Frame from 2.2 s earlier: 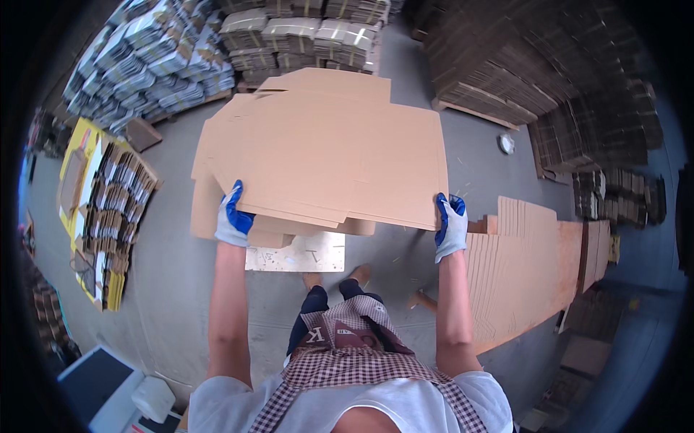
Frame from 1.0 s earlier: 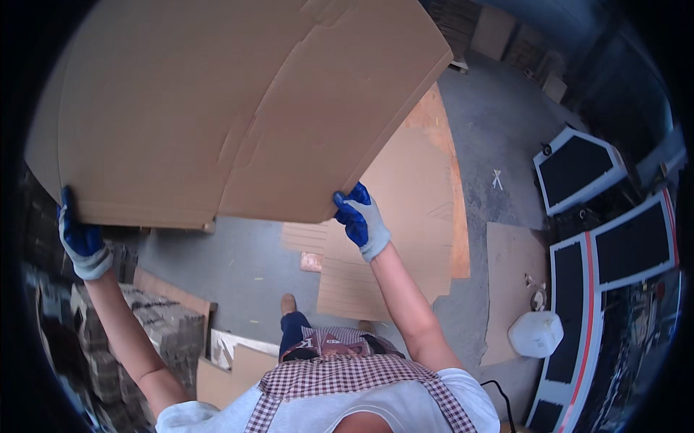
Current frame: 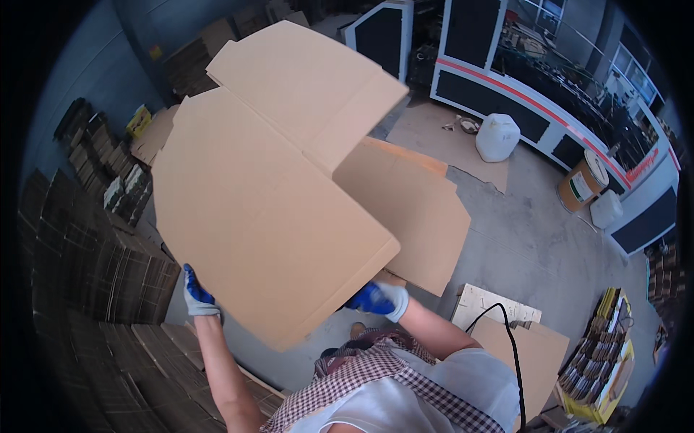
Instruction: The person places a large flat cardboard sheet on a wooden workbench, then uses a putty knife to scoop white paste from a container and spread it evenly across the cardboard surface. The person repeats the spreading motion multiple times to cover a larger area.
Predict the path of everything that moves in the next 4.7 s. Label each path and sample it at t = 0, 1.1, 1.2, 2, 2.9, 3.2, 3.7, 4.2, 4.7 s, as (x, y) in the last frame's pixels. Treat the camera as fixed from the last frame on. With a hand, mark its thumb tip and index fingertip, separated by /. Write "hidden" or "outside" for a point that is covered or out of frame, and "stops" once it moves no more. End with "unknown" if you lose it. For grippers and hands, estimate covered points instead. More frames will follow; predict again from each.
bunch of flat cardboard sheets: (271, 184) (328, 198) (330, 199) (334, 196) (336, 199) (336, 200) (336, 202) (352, 200) (353, 200)
left hand: (187, 265)/(197, 254) (256, 152)/(256, 151) (257, 151)/(257, 150) (260, 151)/(263, 152) (259, 156)/(262, 158) (259, 159)/(261, 161) (258, 164)/(258, 165) (305, 180)/(314, 161) (351, 267)/(380, 244)
right hand: (354, 294)/(330, 275) (384, 250)/(385, 249) (385, 250)/(386, 250) (387, 253)/(400, 251) (391, 260)/(400, 253) (388, 264)/(396, 247) stops

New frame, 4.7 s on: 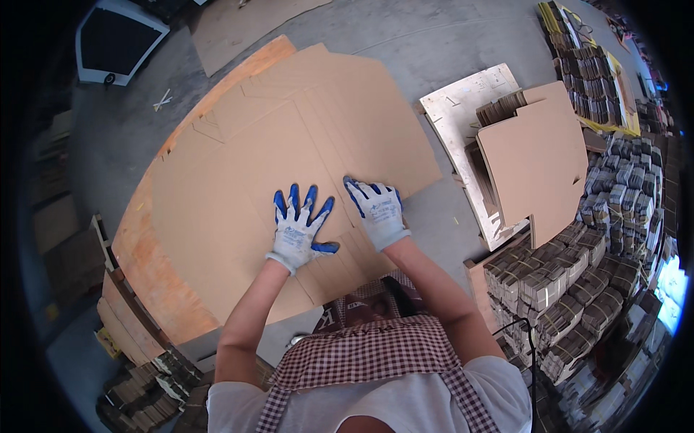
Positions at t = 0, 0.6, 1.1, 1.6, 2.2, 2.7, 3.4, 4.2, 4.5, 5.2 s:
bunch of flat cardboard sheets: (255, 200) (256, 198) (261, 194) stops
right hand: (362, 202)/(348, 179) (361, 203)/(347, 180) (371, 198)/(364, 176) (376, 197)/(373, 176) (374, 198)/(371, 176) (377, 233)/(382, 214) (362, 235)/(365, 230) (373, 226)/(372, 208) (366, 225)/(359, 207) (369, 223)/(366, 202)

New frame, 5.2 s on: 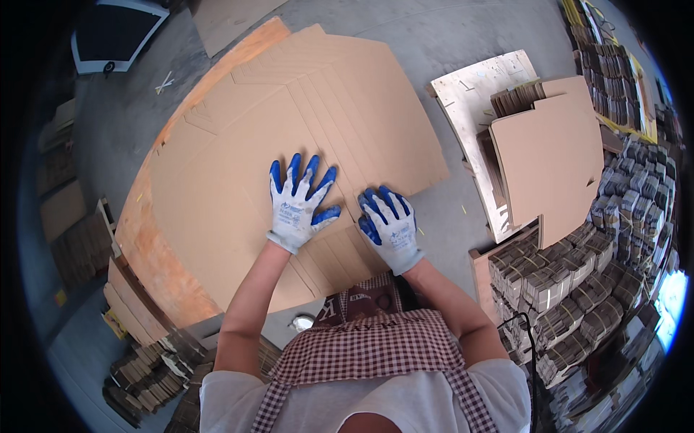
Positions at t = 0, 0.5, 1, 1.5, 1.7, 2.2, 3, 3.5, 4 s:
left hand: (338, 211)/(332, 168) (363, 226)/(354, 179) (365, 223)/(355, 176) (350, 193)/(348, 152) (335, 155)/(332, 117) unknown

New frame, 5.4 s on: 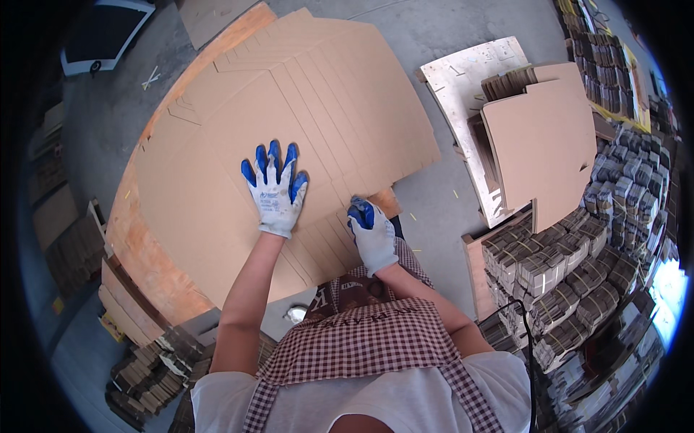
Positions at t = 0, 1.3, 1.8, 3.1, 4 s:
bunch of flat cardboard sheets: (244, 179) (230, 192) (232, 187) (221, 183) (235, 180)
left hand: (303, 175)/(294, 147) (303, 176)/(291, 146) (308, 177)/(292, 145) (314, 183)/(297, 147) unknown
right hand: (351, 217)/(358, 200) (350, 202)/(352, 204) (349, 203)/(352, 204) (349, 190)/(349, 176) (349, 192)/(347, 177)

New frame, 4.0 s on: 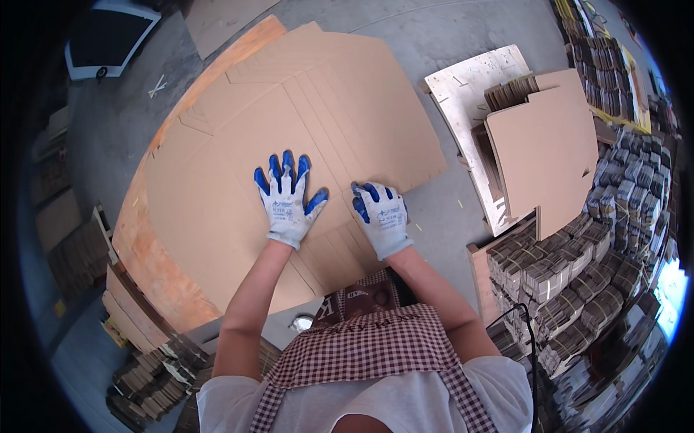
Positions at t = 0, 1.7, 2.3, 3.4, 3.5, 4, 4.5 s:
bunch of flat cardboard sheets: (253, 189) (311, 267) stops
flat die-cut cardboard sheet: (542, 152) (565, 162) (559, 161) (304, 171) (236, 218) (221, 243) (222, 229)
right hand: (359, 203)/(357, 188) (538, 229)/(541, 238) (537, 233)/(535, 235) (494, 174)/(489, 148) (423, 175)/(418, 148) (323, 205)/(323, 183) (328, 203)/(334, 179)

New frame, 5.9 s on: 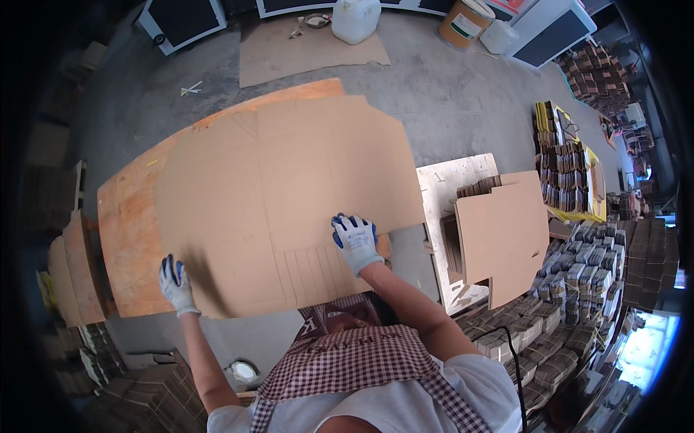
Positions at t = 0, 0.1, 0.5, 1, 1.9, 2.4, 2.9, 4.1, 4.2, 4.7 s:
flat die-cut cardboard sheet: (247, 211) (245, 213) (238, 233) (222, 225) stops
bowl of white paste: (243, 370) (243, 370) (243, 370) (243, 370) (243, 370) (238, 370) (250, 363) (180, 395) (185, 397) (297, 396)
paste-covered brush / putty knife: (228, 368) (228, 368) (228, 368) (228, 368) (228, 368) (231, 359) (219, 353) (178, 414) outside outside
left hand: (181, 268)/(170, 258) (220, 254)/(210, 235) (319, 300)/(306, 284) (334, 389)/(340, 387) (270, 363)/(273, 358) (249, 376)/(251, 377) (255, 371)/(257, 367) (173, 401)/(171, 385) (172, 401)/(171, 382) (253, 392)/(270, 370)
right hand: (337, 233)/(335, 223) (336, 234)/(334, 223) (332, 229)/(331, 215) (275, 331)/(263, 324) (218, 352)/(220, 350) (233, 357)/(234, 355) (218, 347)/(222, 350) (183, 388)/(187, 378) (239, 423)/(236, 408) outside/(344, 431)

